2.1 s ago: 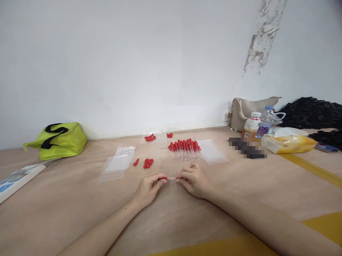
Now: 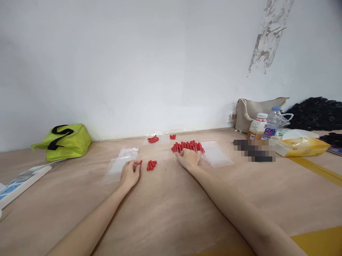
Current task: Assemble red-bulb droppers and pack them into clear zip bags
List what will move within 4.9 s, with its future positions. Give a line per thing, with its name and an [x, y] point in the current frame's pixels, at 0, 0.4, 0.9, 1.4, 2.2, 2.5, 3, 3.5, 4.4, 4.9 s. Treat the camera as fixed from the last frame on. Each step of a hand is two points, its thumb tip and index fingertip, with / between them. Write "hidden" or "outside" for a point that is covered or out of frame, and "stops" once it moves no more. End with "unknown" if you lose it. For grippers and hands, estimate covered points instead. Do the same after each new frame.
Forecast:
red rubber bulb: [139, 163] [143, 160] [151, 155] [146, 155] [165, 177] [166, 185] [165, 189] [166, 191] [179, 150] [180, 150]
clear dropper tube: hidden hidden hidden [180, 165] [175, 177] [175, 183] [175, 186] [174, 187] [183, 155] hidden
left hand: [139, 165]/[140, 164] [145, 161]/[145, 160] [153, 157]/[155, 154] [147, 158]/[146, 151] [166, 179]/[169, 178] [168, 184]/[171, 185] [170, 188]/[170, 192] [171, 190]/[171, 191] [164, 185]/[164, 183] [163, 184]/[164, 183]
right hand: [177, 152]/[181, 156] [165, 158]/[167, 156] [169, 161]/[169, 161] [184, 168]/[181, 167] [181, 180]/[178, 181] [182, 181]/[176, 182] [182, 184]/[180, 187] [179, 185]/[181, 189] [184, 151]/[184, 156] [179, 153]/[181, 157]

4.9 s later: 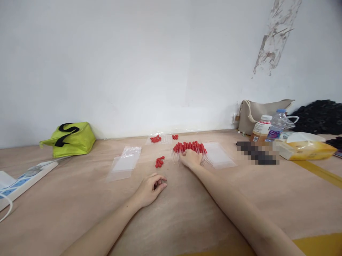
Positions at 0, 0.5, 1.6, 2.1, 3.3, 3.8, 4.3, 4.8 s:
red rubber bulb: hidden [153, 158] [160, 151] [146, 159] [167, 174] [167, 178] [167, 183] [166, 185]
clear dropper tube: hidden hidden hidden [186, 166] [178, 174] [177, 178] [178, 181] [176, 186]
left hand: [165, 183]/[166, 182] [160, 157]/[159, 159] [165, 149]/[164, 151] [150, 154]/[151, 158] [168, 176]/[166, 172] [169, 180]/[172, 179] [172, 186]/[174, 185] [168, 186]/[172, 185]
right hand: [181, 153]/[183, 158] [175, 153]/[176, 156] [188, 157]/[189, 158] [193, 166]/[188, 166] [185, 176]/[184, 178] [184, 177]/[183, 180] [185, 179]/[186, 183] [181, 187]/[183, 188]

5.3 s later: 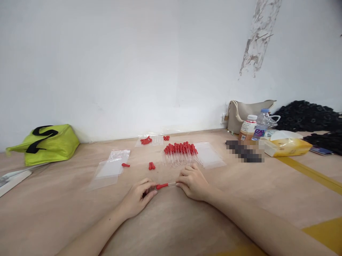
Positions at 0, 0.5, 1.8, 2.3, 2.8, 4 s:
red rubber bulb: [161, 186] [184, 147] hidden hidden hidden hidden
clear dropper tube: [172, 184] [187, 154] hidden hidden hidden hidden
red rubber bulb: [126, 165] [126, 165] [134, 162] [148, 162] [152, 179] [155, 190]
clear dropper tube: hidden hidden hidden [170, 159] [167, 175] [167, 187]
left hand: [156, 190]/[160, 188] [156, 190]/[161, 189] [134, 164]/[136, 164] [150, 162]/[150, 165] [155, 181]/[157, 180] [160, 190]/[161, 193]
right hand: [178, 184]/[178, 185] [183, 150]/[184, 157] [166, 160]/[166, 161] [172, 161]/[174, 163] [175, 177]/[171, 177] [173, 185]/[171, 187]

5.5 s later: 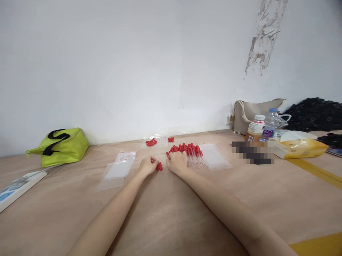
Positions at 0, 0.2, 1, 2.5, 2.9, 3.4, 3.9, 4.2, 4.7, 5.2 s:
red rubber bulb: [158, 166] [158, 165] hidden [169, 196] [167, 197] [165, 189] [172, 155] [171, 154] hidden hidden
clear dropper tube: hidden hidden [182, 161] [176, 192] [175, 194] [170, 189] [177, 162] hidden hidden hidden
right hand: [169, 159]/[170, 160] [164, 157]/[165, 156] [186, 162]/[181, 160] [184, 188]/[176, 190] [180, 192]/[179, 196] [175, 189]/[174, 193] [178, 164]/[182, 170] [171, 159]/[173, 162] [165, 157]/[166, 158] unknown

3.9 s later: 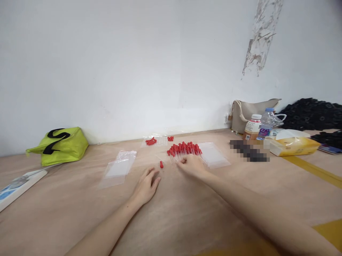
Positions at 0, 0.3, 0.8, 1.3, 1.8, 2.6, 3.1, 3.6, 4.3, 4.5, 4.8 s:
red rubber bulb: [161, 164] [161, 164] [162, 165] [157, 165] [161, 176] [164, 184] [163, 188] [163, 184] [160, 153] [162, 153] [166, 153]
clear dropper tube: hidden hidden hidden hidden [178, 166] [172, 182] [172, 186] [171, 185] [163, 164] [165, 163] [168, 161]
left hand: [159, 178]/[159, 173] [160, 180]/[161, 173] [163, 172]/[165, 165] [158, 167]/[158, 163] [163, 178]/[164, 181] [166, 185]/[168, 186] [168, 189]/[167, 192] [165, 184]/[167, 185] [166, 153]/[166, 153] unknown
right hand: [179, 162]/[182, 168] [171, 157]/[173, 160] [165, 156]/[166, 156] unknown

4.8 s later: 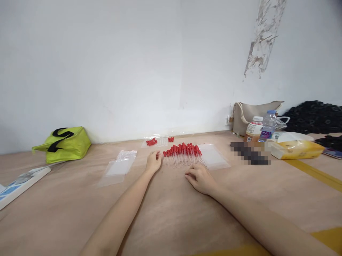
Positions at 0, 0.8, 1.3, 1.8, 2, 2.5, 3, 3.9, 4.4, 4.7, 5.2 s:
clear zip bag: [113, 174] [112, 174] [115, 172] [136, 166] [146, 163] [172, 191] [174, 190] [176, 190] [176, 189] [176, 189] [173, 191]
red-bulb dropper: hidden hidden hidden hidden hidden hidden [178, 151] [200, 168] [190, 184] [184, 187] [177, 193]
left hand: [162, 154]/[162, 153] [126, 176]/[121, 169] [112, 178]/[112, 183] unknown
right hand: [188, 176]/[186, 177] [186, 186]/[179, 178] [187, 186]/[180, 178] [186, 186]/[180, 177] [187, 186]/[180, 178] [189, 164]/[188, 165] [175, 153]/[177, 153] [198, 164]/[203, 157] [196, 183]/[197, 181] [191, 186]/[193, 181] [188, 193]/[191, 190]

